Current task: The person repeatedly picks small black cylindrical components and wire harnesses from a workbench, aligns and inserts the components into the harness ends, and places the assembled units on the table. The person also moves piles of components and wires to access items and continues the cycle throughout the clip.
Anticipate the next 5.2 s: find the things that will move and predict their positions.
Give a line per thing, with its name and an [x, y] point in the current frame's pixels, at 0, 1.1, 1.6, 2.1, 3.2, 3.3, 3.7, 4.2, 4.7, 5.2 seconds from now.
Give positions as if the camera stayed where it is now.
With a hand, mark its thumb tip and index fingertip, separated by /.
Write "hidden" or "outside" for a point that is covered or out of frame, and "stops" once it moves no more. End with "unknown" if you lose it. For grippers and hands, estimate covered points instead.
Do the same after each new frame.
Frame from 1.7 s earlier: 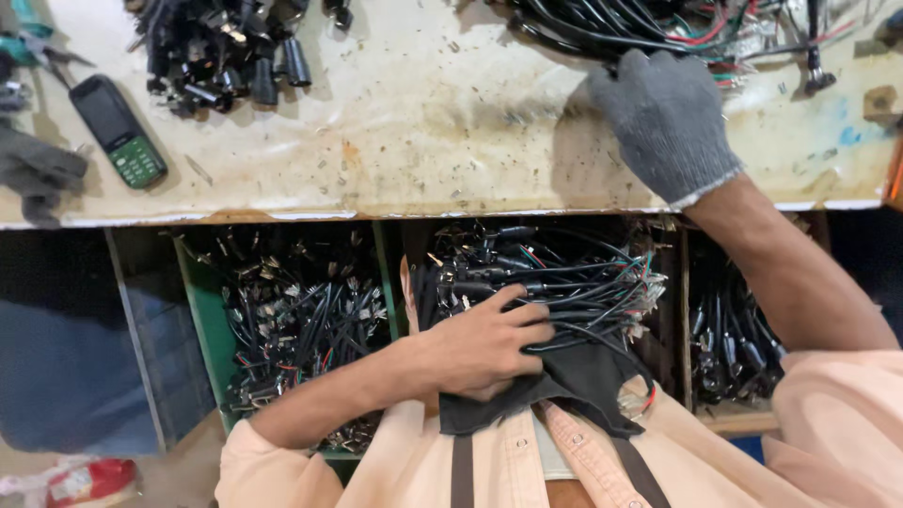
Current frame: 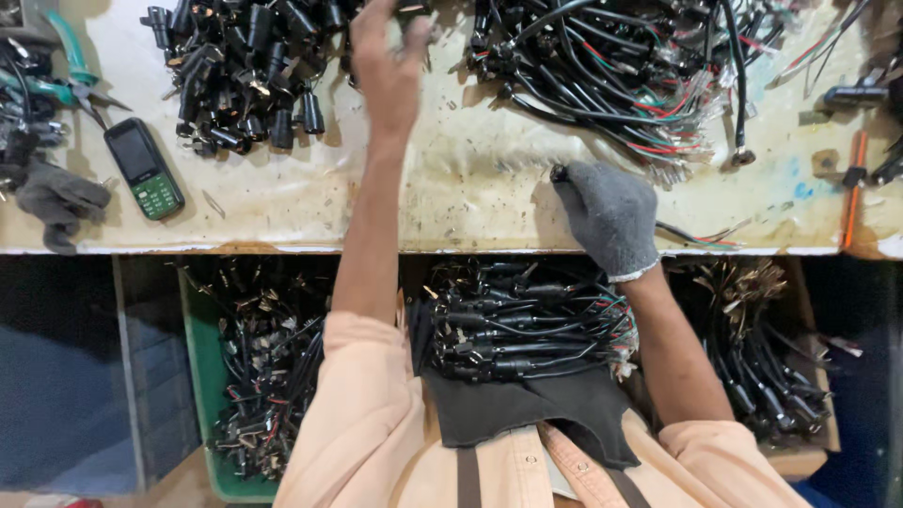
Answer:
bundle of wired ignition switches: [525, 319] [525, 319] [525, 319] [525, 319] [525, 319] [525, 319] [525, 319] [540, 345] stops
black wire harness: [649, 219] [627, 293] hidden hidden hidden hidden hidden hidden hidden hidden
black cylindrical key lock: [402, 11] [543, 303] hidden hidden hidden hidden hidden hidden hidden hidden
left hand: [413, 33]/[395, 0] [561, 324]/[558, 279] [543, 414]/[541, 392] [511, 308]/[510, 285] [539, 196]/[545, 170] [537, 196]/[544, 170] [573, 379]/[592, 318] [560, 401]/[607, 348] [552, 368]/[601, 293] [560, 377]/[595, 305]
right hand: [567, 187]/[575, 179] [575, 316]/[568, 301] [555, 74]/[560, 78] [534, 61]/[542, 75] unknown

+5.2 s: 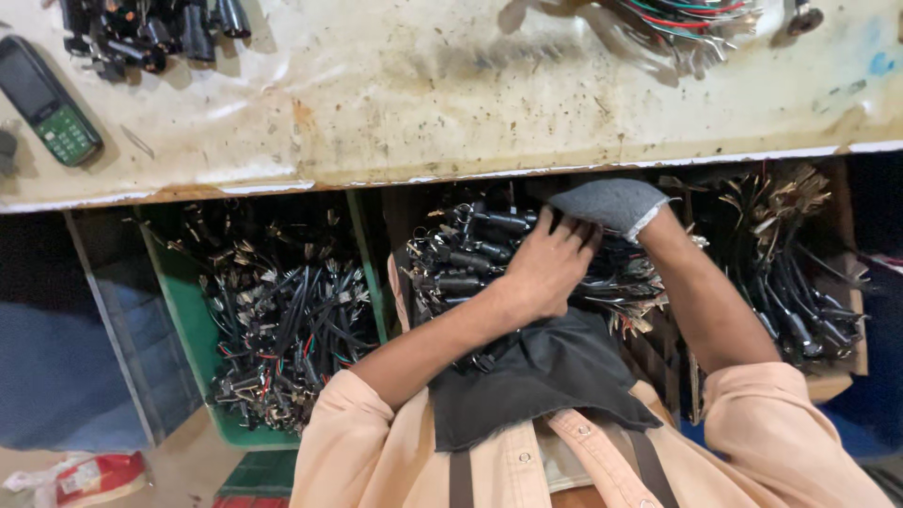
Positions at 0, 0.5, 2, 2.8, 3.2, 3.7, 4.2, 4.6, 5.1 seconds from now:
bundle of wired ignition switches: [529, 271] [526, 270] [532, 239] [544, 250] [574, 270] [740, 351] outside [811, 309] [800, 289]
left hand: [554, 308]/[593, 225] [569, 312]/[631, 271] [584, 244]/[595, 165] [559, 241]/[594, 159] [531, 292]/[589, 211] [697, 396]/[869, 345] [863, 371]/outside [772, 381]/[804, 381] [774, 355]/[803, 354]
right hand: [538, 185]/[538, 158] [597, 217]/[601, 209] [596, 230]/[617, 195] [555, 253]/[559, 254] [550, 276]/[556, 264] [686, 308]/[693, 293] [801, 340]/[823, 340] [766, 315]/[830, 315] [755, 295]/[822, 292]

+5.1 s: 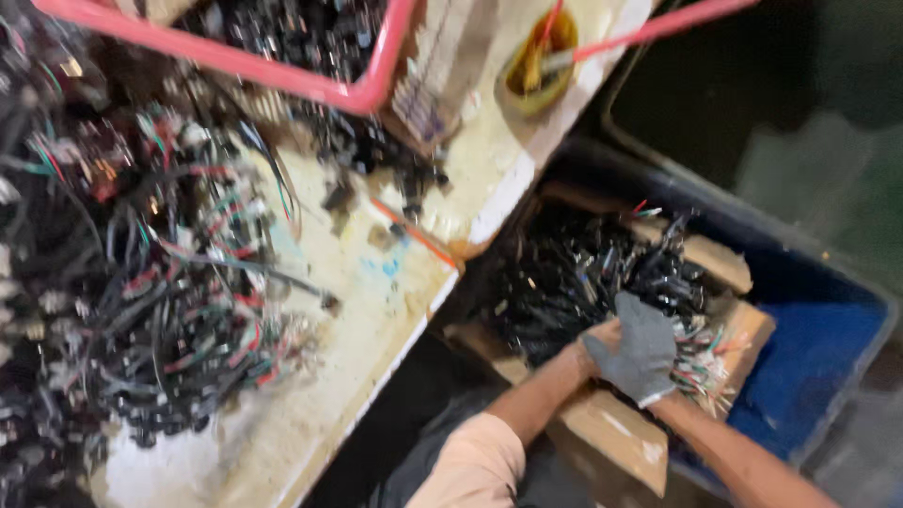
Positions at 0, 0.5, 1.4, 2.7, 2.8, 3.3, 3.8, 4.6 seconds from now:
bundle of wired ignition switches: [607, 303] [593, 315] [373, 486] stops
black wire harness: hidden hidden [151, 383] [214, 387] [227, 379] [218, 404] [223, 469] [228, 465]
black cylindrical key lock: hidden hidden hidden outside outside outside [282, 501] outside
left hand: [672, 345]/[691, 321] [621, 373]/[650, 341] outside outside outside outside/[267, 489] [279, 503]/[291, 476] outside/[274, 498]
right hand: [585, 339]/[619, 292] [602, 313]/[612, 287] [217, 401]/[173, 393] [284, 410]/[270, 395] [298, 400]/[282, 386] [278, 441]/[282, 445] [289, 504]/[267, 506] outside/[272, 501]

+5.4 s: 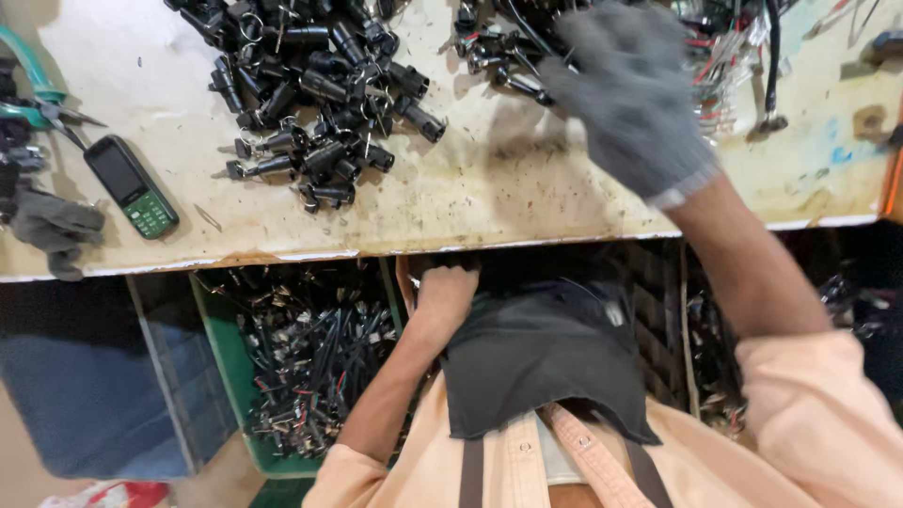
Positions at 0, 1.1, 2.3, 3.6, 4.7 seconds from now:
black wire harness: [564, 49] [626, 244] hidden hidden hidden
black wire harness: hidden hidden [591, 85] [599, 246] [552, 288]
left hand: [481, 290]/[486, 264] [516, 260]/[518, 226] [388, 96]/[419, 64] [525, 253]/[518, 213] [514, 304]/[505, 287]
right hand: [571, 98]/[576, 83] [543, 258]/[555, 252] [582, 126]/[577, 101] [543, 261]/[548, 245] [481, 188]/[494, 171]

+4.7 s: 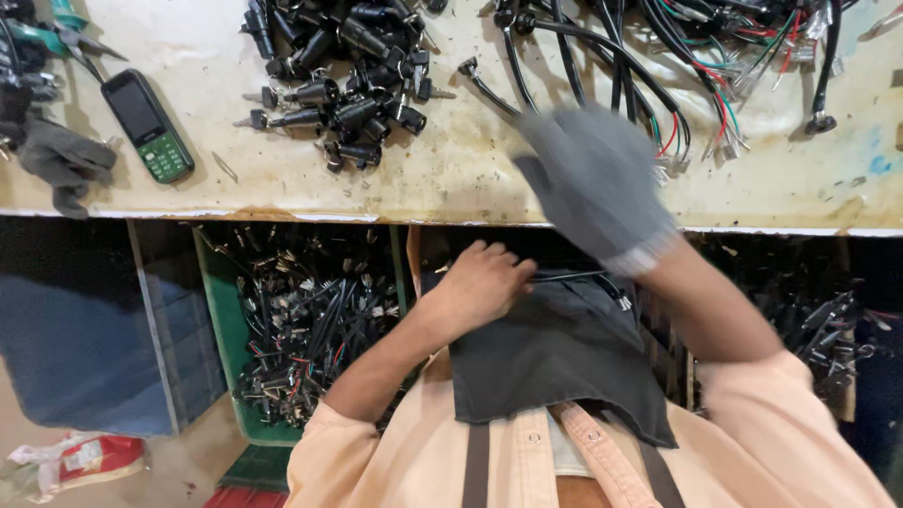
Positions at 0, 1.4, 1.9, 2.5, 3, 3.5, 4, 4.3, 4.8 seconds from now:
black wire harness: [522, 116] [606, 245] [655, 257] [476, 140] [427, 180] [390, 242] [398, 175] [367, 176] [376, 181]
black cylindrical key lock: hidden [526, 235] [538, 285] [512, 182] [525, 207] [526, 231] [526, 207] [495, 216] [511, 235]
left hand: [524, 290]/[517, 273] [543, 250]/[541, 219] [547, 290]/[548, 255] [483, 179]/[518, 153] [523, 205]/[526, 202] [570, 210]/[563, 244] [536, 188]/[545, 216] [467, 179]/[506, 210] [511, 192]/[509, 223]
right hand: [513, 162]/[529, 147] [558, 265]/[576, 248] [557, 293]/[566, 273] [560, 229]/[574, 184] [547, 234]/[554, 193] [554, 240]/[546, 219] [613, 217]/[624, 180] [522, 243]/[535, 210] [527, 260]/[541, 249]

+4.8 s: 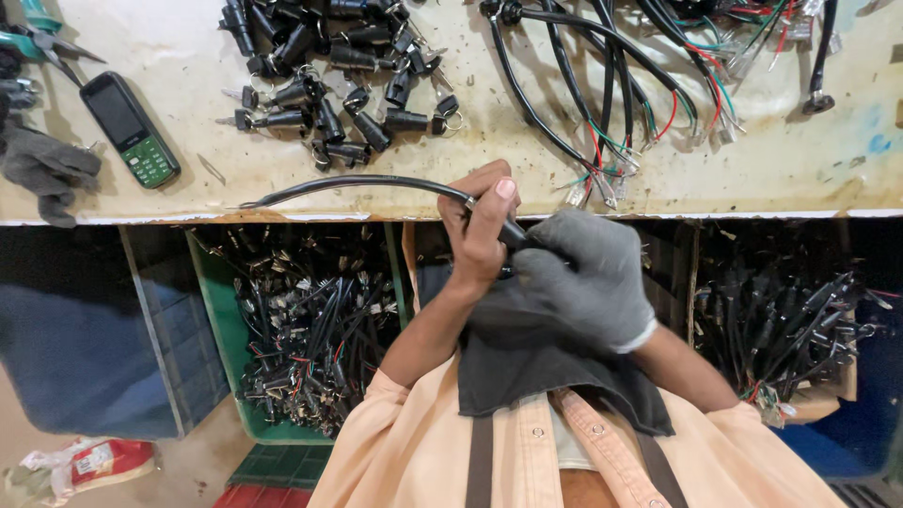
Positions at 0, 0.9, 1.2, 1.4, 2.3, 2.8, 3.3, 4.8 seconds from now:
black wire harness: [360, 181] [361, 180] [372, 196] [364, 202] [362, 210] [541, 268] [541, 268] hidden
black cylindrical key lock: [505, 230] [482, 225] [489, 217] [489, 227] [487, 215] hidden hidden hidden
black wire harness: [610, 34] [610, 34] [610, 34] [610, 34] [610, 34] hidden hidden [654, 244]
black cylindrical key lock: [406, 121] [406, 121] [406, 121] [406, 121] [406, 121] [406, 121] [406, 121] [514, 236]
left hand: [503, 186]/[503, 217] [423, 160]/[459, 205] [413, 147]/[457, 197] [416, 152]/[458, 208] [421, 153]/[463, 197] [518, 267]/[502, 245] [421, 130]/[403, 108] [528, 258]/[525, 212]
right hand: [522, 255]/[536, 243] [519, 253]/[521, 245] [523, 239]/[528, 224] [531, 228]/[537, 239] [527, 219]/[538, 231] [529, 91]/[538, 48] outside [568, 258]/[578, 245]

